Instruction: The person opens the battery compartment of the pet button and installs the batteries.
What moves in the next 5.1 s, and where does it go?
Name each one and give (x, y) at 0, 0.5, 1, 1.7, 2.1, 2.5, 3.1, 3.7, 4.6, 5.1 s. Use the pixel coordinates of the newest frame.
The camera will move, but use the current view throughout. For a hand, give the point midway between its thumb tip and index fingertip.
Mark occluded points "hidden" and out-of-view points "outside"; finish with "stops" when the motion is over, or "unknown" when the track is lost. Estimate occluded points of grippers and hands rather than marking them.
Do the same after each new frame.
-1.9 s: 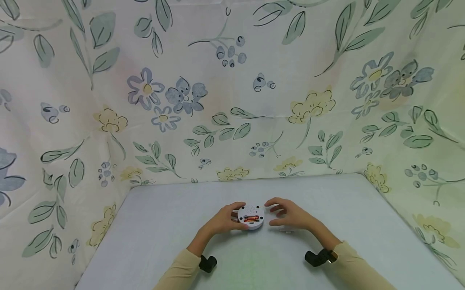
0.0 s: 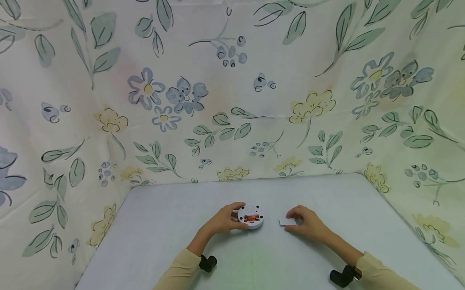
small white battery cover: (288, 222) (281, 219) (272, 214) (258, 214) (255, 216) stops
right hand: (286, 226) (280, 222) (271, 217) (257, 216) (252, 219) stops

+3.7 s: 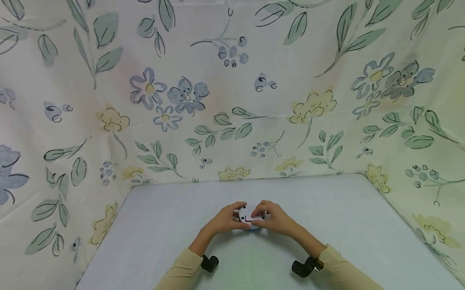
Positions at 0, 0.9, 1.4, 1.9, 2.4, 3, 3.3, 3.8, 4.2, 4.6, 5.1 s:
right hand: (251, 223) (251, 222) (251, 220) (251, 212) (250, 213) (251, 213) (252, 213) (256, 216) (257, 215) (257, 214) (259, 212)

